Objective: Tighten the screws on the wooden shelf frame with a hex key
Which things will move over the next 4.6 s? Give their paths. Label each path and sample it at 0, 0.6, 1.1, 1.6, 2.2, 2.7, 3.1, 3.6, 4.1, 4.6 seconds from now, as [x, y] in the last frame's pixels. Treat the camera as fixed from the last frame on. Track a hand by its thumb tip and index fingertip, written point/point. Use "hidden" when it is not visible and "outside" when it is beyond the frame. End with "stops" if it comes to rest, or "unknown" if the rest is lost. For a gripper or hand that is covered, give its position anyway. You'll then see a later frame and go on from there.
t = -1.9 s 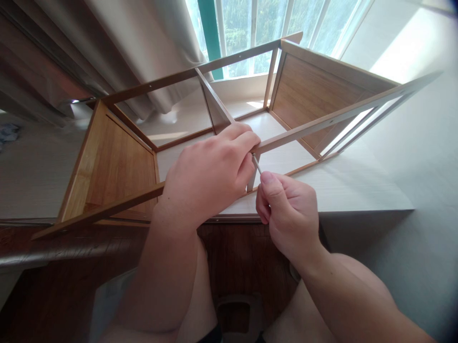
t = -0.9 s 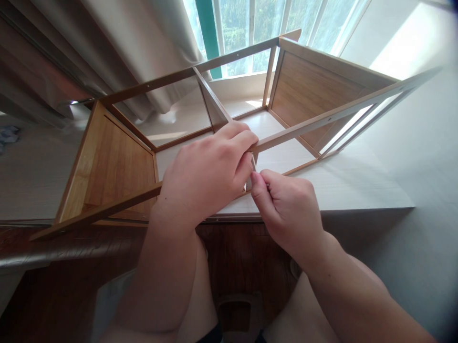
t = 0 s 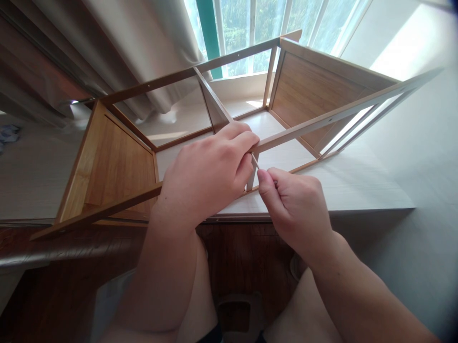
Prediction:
right hand: [260, 176]/[276, 203] [261, 169]/[268, 208] [273, 161]/[274, 202] [263, 169]/[269, 206] [257, 177]/[273, 203] [255, 177]/[269, 204] [255, 178]/[266, 204] [256, 177]/[267, 204] [256, 177]/[266, 204] [255, 177]/[263, 205]

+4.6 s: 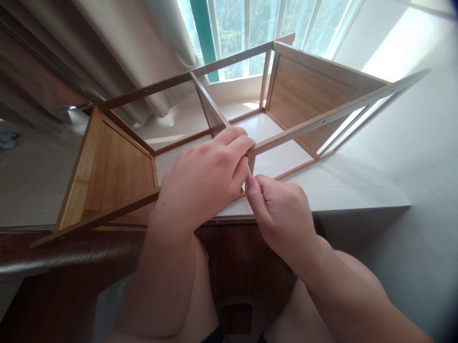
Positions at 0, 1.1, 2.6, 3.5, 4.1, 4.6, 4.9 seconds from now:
right hand: [251, 181]/[260, 208] [255, 175]/[263, 211] [252, 181]/[264, 206] [250, 181]/[262, 207] [254, 179]/[264, 207] [254, 173]/[262, 211] [261, 168]/[264, 210]

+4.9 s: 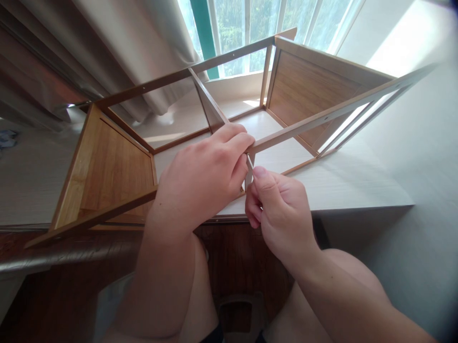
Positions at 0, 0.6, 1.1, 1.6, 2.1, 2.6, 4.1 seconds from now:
right hand: [260, 166]/[264, 209] [256, 169]/[264, 209] [252, 177]/[270, 203] [255, 169]/[266, 209] [259, 167]/[270, 206] [259, 167]/[270, 207] [250, 178]/[262, 206]

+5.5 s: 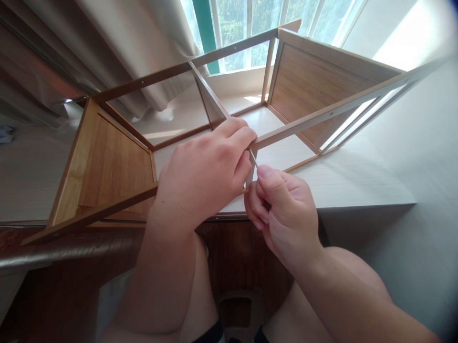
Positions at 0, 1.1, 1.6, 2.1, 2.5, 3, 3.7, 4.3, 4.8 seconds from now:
right hand: [259, 165]/[271, 206] [257, 170]/[277, 201] [259, 160]/[265, 203] [260, 162]/[271, 203] [260, 163]/[273, 204] [254, 172]/[274, 203] [254, 174]/[272, 200] [255, 170]/[263, 205] [264, 160]/[270, 201]

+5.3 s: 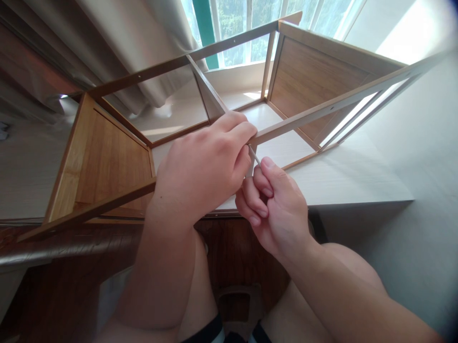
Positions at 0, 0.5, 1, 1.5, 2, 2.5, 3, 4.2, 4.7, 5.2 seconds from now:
right hand: [277, 148]/[271, 195] [272, 146]/[279, 192] [274, 151]/[274, 200] [255, 162]/[270, 200] [253, 170]/[268, 198] [255, 168]/[269, 197] [255, 161]/[266, 199] [256, 162]/[266, 206] [254, 168]/[269, 198] [254, 170]/[268, 198]

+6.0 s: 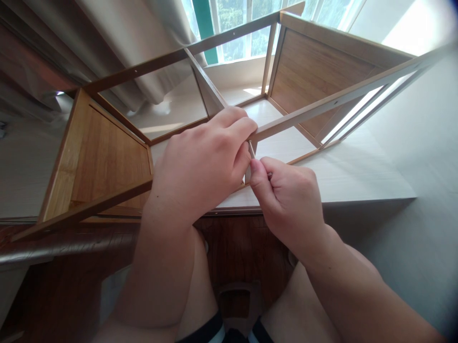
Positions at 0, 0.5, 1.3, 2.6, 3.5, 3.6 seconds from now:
right hand: [253, 164]/[262, 193] [254, 166]/[265, 193] [264, 150]/[271, 195] [256, 157]/[268, 197] [254, 158]/[266, 193] [257, 155]/[266, 193]

